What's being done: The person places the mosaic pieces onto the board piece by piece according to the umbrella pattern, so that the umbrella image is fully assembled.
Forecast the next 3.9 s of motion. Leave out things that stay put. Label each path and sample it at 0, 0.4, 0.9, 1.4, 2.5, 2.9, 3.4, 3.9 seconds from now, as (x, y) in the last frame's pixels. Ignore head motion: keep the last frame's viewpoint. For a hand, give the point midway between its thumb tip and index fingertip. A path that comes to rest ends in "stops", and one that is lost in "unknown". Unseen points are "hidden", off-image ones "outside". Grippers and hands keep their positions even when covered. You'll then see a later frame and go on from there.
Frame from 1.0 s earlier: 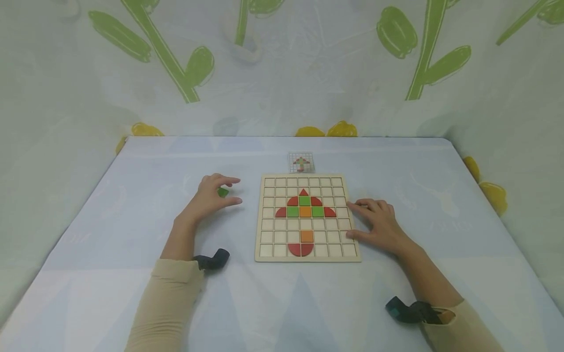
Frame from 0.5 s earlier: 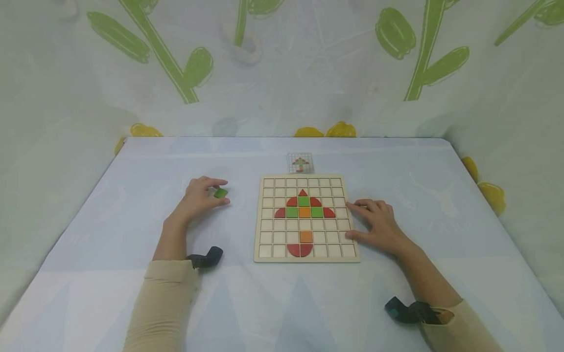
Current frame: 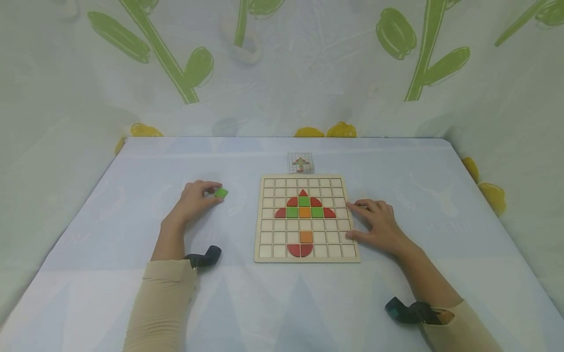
green square mosaic tile: (221, 194) (224, 194) (231, 195) (238, 195) (265, 198) (279, 203) (292, 212) (305, 222)
left hand: (219, 193) (220, 194) (226, 197) (234, 197) (261, 200) (275, 206) (291, 215) (303, 224)

